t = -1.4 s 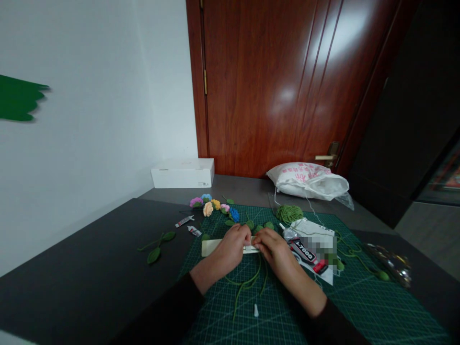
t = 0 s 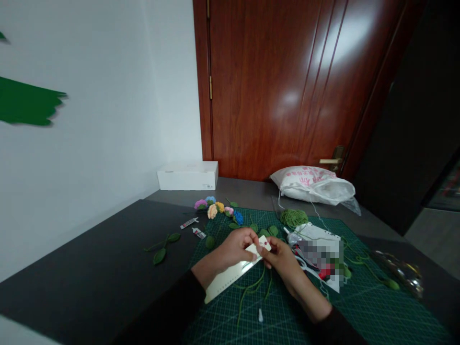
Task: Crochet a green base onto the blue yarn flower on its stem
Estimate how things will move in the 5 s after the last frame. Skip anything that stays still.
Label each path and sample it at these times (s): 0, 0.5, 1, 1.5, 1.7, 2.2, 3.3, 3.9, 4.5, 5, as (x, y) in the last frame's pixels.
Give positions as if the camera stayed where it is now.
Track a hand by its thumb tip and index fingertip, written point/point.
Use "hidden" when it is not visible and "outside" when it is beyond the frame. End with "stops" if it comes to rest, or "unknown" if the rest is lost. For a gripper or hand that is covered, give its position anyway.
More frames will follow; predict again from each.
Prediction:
long cream card packet: (237, 271) (265, 202) (255, 208) stops
small green crocheted leaf: (173, 238) (197, 241) (224, 244) (257, 248) (260, 250) (265, 244) (255, 231) (235, 217) (238, 222) (233, 222)
green crocheted leaf with yarn tail: (160, 256) (159, 254) (159, 253) (242, 278) (244, 278) (234, 300) (234, 300) (234, 300) (234, 300) (234, 294)
left hand: (261, 262)/(258, 247) (189, 217)/(192, 214) (183, 224)/(181, 225) (260, 260)/(248, 254) (261, 262)/(252, 254) (251, 257)/(250, 249) (251, 243)/(250, 238) (241, 230)/(235, 233) (246, 236)/(242, 238) (239, 231)/(233, 233)
right hand: (257, 245)/(261, 249) (277, 203)/(280, 210) (260, 205)/(263, 201) (251, 238)/(252, 239) (257, 236)/(258, 239) (264, 233)/(266, 236) (256, 221)/(256, 222) (286, 279)/(289, 280) (257, 240)/(252, 242) (245, 272)/(248, 277)

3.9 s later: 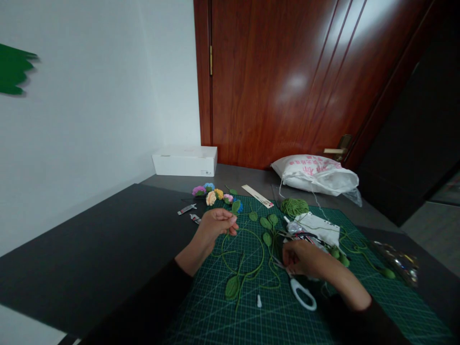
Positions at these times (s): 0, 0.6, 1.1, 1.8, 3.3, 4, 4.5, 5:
small green crocheted leaf: (236, 206) (238, 211) (234, 210) (262, 214) (265, 225) (267, 226) (267, 225) (242, 198)
green crocheted leaf with yarn tail: (232, 287) (232, 287) (233, 282) (249, 218) (255, 230) (256, 229) (257, 227) (233, 203)
long green yarn strand: (275, 273) (276, 269) (275, 276) (274, 288) (274, 288) (274, 288) (274, 288) (275, 266)
left hand: (240, 219)/(234, 221) (246, 225)/(242, 226) (238, 220)/(232, 221) (257, 234)/(251, 237) (261, 246)/(256, 249) (262, 245)/(254, 245) (264, 239)/(260, 246) (243, 216)/(240, 223)
right hand: (284, 267)/(287, 268) (257, 229)/(252, 230) (243, 260)/(246, 265) (253, 236)/(254, 242) (262, 228)/(267, 237) (256, 230)/(262, 237) (260, 227)/(262, 237) (270, 212)/(266, 216)

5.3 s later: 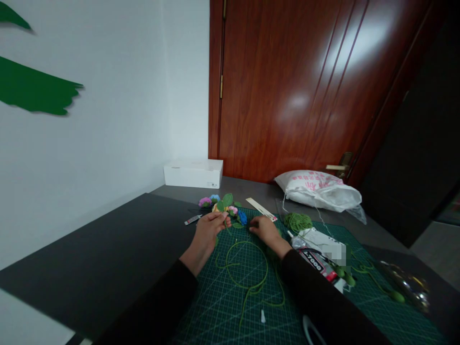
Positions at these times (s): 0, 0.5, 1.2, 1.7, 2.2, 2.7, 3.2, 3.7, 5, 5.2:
small green crocheted leaf: (228, 199) (221, 194) (248, 213) (251, 217) (254, 221) (249, 225) (260, 229) stops
green crocheted leaf with yarn tail: (221, 205) (213, 201) (239, 218) (240, 219) (245, 224) (240, 226) (245, 233) (247, 236) (257, 241) (261, 244)
green crocheted leaf on wire: (254, 224) (241, 217) (249, 222) (249, 227) (253, 230) (255, 244) stops
large black and red glue tube: (316, 263) (316, 263) (316, 263) (316, 263) (316, 263) (316, 263) (316, 263) (316, 263) (346, 259) (350, 259)
long green yarn strand: (280, 287) (280, 287) (280, 287) (280, 287) (280, 287) (280, 287) (282, 286) (292, 231) (281, 260) (258, 278)
left hand: (231, 214)/(229, 217) (225, 211)/(223, 213) (247, 227)/(244, 231) (247, 228)/(243, 235) (250, 233)/(246, 238) (244, 233)/(239, 237) (244, 243)/(241, 246) (243, 243)/(242, 248) (269, 273)/(270, 272) (266, 252)/(267, 253)
right hand: (248, 216)/(249, 213) (244, 234)/(249, 236) (235, 237)/(238, 242) (239, 233)/(245, 240) (248, 228)/(254, 236) (261, 243)/(259, 237) (282, 278)/(279, 275) (300, 208)/(300, 211) unknown

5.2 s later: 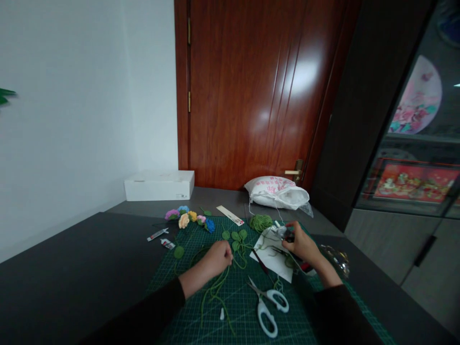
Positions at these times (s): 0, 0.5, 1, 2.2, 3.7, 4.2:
green crocheted leaf with yarn tail: (222, 249) (218, 254) (216, 256) stops
large black and red glue tube: (296, 249) (307, 259) (307, 260) hidden (311, 259) (306, 257)
long green yarn strand: (221, 283) (227, 187) (196, 193) (232, 229) (227, 290) (227, 299)
left hand: (229, 256)/(229, 256) (213, 179)/(208, 171) (177, 172)/(173, 161) (188, 249)/(187, 253) (232, 259)/(231, 260) (230, 269)/(233, 270)
right hand: (284, 242)/(287, 229) (294, 245)/(299, 236) (241, 261)/(237, 234) (273, 216)/(271, 220) (304, 236)/(301, 235) (297, 238)/(299, 238)

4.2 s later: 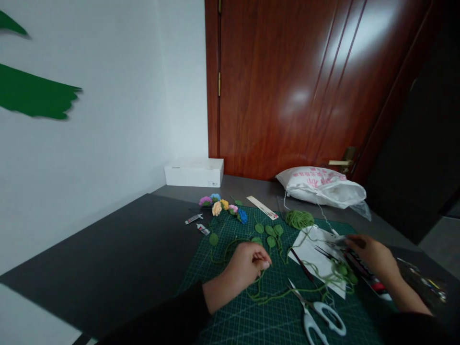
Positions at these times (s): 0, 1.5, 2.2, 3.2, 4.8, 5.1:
blue yarn flower on stem: (242, 216) (242, 216) (246, 241) (250, 242) stops
small silver glue tube: (193, 218) hidden (191, 223) (193, 216) (188, 213) (195, 208)
small white glue tube: (203, 229) hidden (205, 219) (193, 236) stops
left hand: (267, 265)/(270, 267) (200, 215)/(199, 212) (200, 216)/(199, 217) (191, 218)/(188, 214) (190, 211)/(191, 210) (196, 207)/(196, 212)
right hand: (347, 241)/(348, 241) (190, 218)/(192, 212) (204, 220)/(204, 220) (199, 218)/(203, 216) (194, 209)/(198, 205) (206, 199)/(206, 200)

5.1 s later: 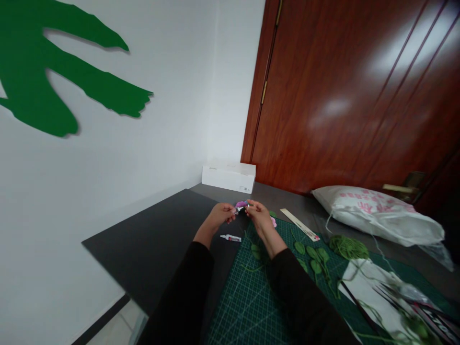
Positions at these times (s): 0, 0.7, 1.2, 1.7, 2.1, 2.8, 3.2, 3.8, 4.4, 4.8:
small silver glue tube: (236, 211) (245, 214) (245, 214) (245, 213) (246, 213) (247, 212) (247, 212) (245, 214) (237, 217) (234, 225)
left hand: (238, 210)/(237, 215) (247, 213)/(243, 218) (245, 213)/(241, 217) (246, 213)/(242, 217) (247, 213)/(243, 217) (248, 213)/(243, 216) (248, 213)/(243, 215) (251, 214)/(246, 218) (241, 216)/(237, 218) (234, 219)/(233, 219)
right hand: (246, 203)/(245, 204) (254, 205)/(252, 207) (253, 204)/(251, 208) (254, 204)/(252, 209) (256, 203)/(254, 209) (254, 204)/(253, 209) (255, 203)/(253, 208) (250, 207)/(253, 214) (250, 201)/(252, 212) (330, 273)/(345, 277)

